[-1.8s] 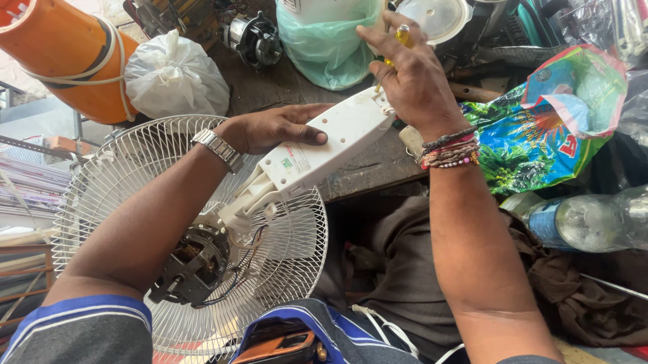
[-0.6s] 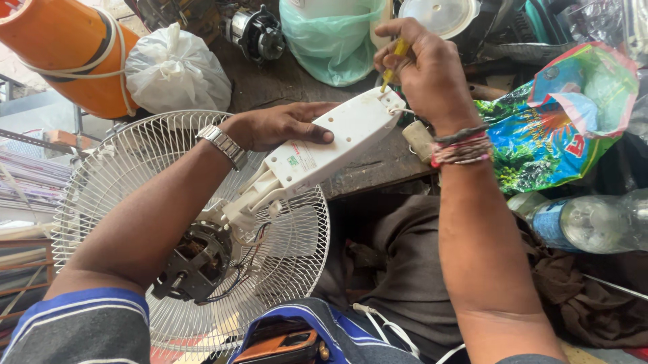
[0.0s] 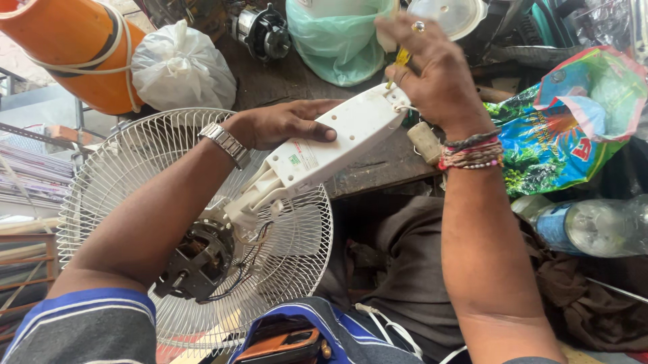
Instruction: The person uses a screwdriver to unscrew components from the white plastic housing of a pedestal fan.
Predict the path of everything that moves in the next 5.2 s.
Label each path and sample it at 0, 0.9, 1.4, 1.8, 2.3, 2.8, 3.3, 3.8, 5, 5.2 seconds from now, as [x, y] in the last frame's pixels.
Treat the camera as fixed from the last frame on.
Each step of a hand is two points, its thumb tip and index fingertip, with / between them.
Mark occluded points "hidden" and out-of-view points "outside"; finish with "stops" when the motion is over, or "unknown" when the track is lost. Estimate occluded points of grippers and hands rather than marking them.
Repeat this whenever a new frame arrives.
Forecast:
right hand: [388, 70]/[382, 20] [395, 49]/[386, 27] [395, 48]/[392, 24] [382, 50]/[379, 14] [390, 49]/[397, 22] [385, 55]/[397, 26] [391, 53]/[397, 25] [389, 54]/[391, 26] [391, 62]/[390, 35] [390, 66]/[385, 44]

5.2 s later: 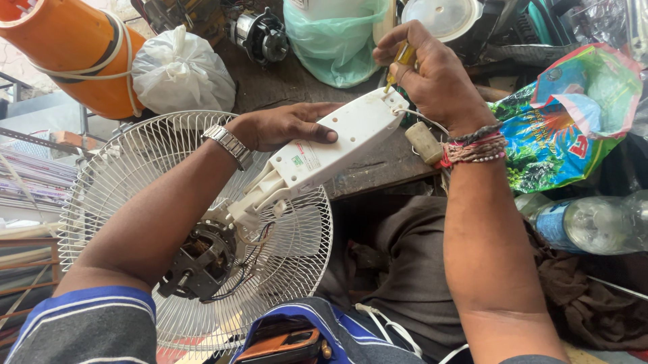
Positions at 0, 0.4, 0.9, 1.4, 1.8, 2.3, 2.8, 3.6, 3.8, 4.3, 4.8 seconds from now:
yellow-handled screwdriver: [402, 59] [398, 57] [400, 58] [397, 57] [400, 57] [411, 48] [410, 79] [415, 90] [413, 92] [422, 86] [451, 38]
left hand: [332, 137]/[349, 110] [333, 135]/[346, 111] [332, 135]/[342, 112] [333, 138]/[347, 115] [332, 137]/[350, 114] [331, 136]/[349, 109] [355, 156]/[358, 86] [346, 143]/[336, 74] [345, 141]/[340, 72] [346, 145]/[338, 87] [356, 157]/[352, 96]
right hand: [390, 68]/[385, 47] [386, 66]/[384, 33] [394, 59]/[394, 28] [388, 51]/[384, 28] [385, 56]/[387, 31] [400, 33]/[402, 9] [394, 73]/[395, 98] [399, 126]/[378, 91] [401, 129]/[380, 95] [400, 118]/[401, 83] [441, 28]/outside

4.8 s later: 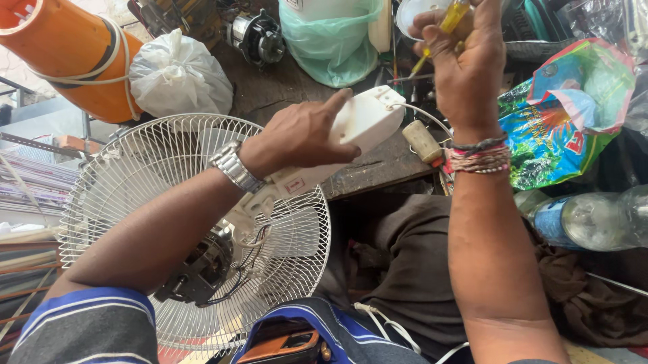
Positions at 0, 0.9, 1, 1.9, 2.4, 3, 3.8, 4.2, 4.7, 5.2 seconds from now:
yellow-handled screwdriver: [441, 35] [398, 55] [394, 56] [396, 60] [398, 62] [397, 62] [396, 61] [397, 61] [399, 60] [408, 60]
left hand: [350, 157]/[345, 95] [355, 161]/[348, 91] [355, 161]/[349, 90] [353, 162]/[352, 94] [353, 161]/[353, 93] [355, 162]/[355, 94] [356, 163]/[355, 94] [355, 164]/[356, 94] [364, 168]/[347, 105] [360, 148]/[350, 126]
right hand: [431, 25]/outside [387, 50]/[389, 24] [381, 57]/[381, 29] [385, 62]/[375, 32] [382, 61]/[375, 33] [390, 62]/[384, 37] [382, 60]/[390, 30] [377, 61]/[391, 33] [393, 66]/[382, 42] [392, 62]/[396, 38]

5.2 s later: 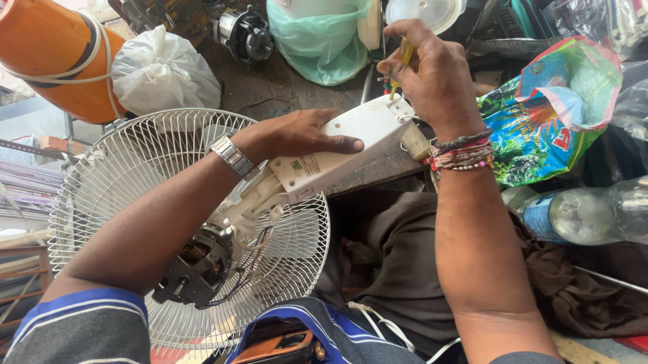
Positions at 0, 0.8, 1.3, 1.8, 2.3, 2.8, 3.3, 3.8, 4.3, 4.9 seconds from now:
left hand: [356, 146]/[344, 124] [356, 145]/[347, 133] [359, 148]/[346, 134] [356, 149]/[347, 135] [355, 146]/[346, 136] stops
right hand: [388, 60]/[391, 36] [389, 63]/[387, 36] [383, 67]/[389, 41] [391, 72]/[380, 49] [392, 70]/[389, 41] [385, 63]/[390, 34] [388, 69]/[375, 41] [389, 64]/[378, 38] [385, 58]/[381, 32] [394, 58]/[387, 26]

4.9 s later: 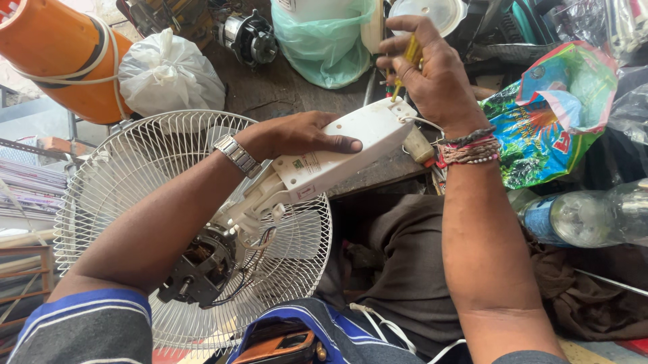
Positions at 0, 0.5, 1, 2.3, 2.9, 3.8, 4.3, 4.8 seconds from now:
right hand: [396, 59]/[390, 27] [388, 64]/[388, 36] [390, 66]/[396, 35] [386, 77]/[385, 39] [388, 74]/[381, 42] [384, 64]/[391, 33] stops

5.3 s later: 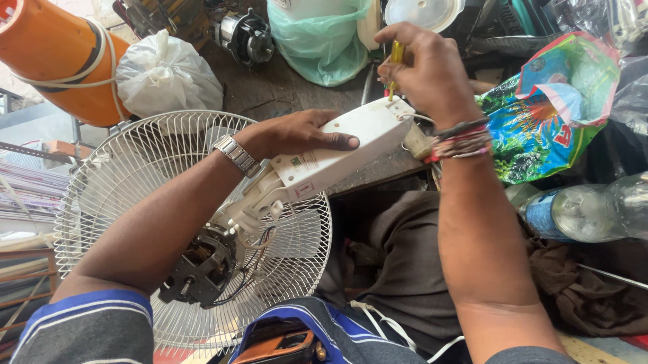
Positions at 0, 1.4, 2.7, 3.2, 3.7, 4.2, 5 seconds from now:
right hand: [383, 69]/[381, 38] [380, 73]/[385, 35] [380, 70]/[382, 32] [385, 73]/[377, 40] [386, 71]/[380, 48] [384, 73]/[394, 42] [382, 70]/[379, 51]

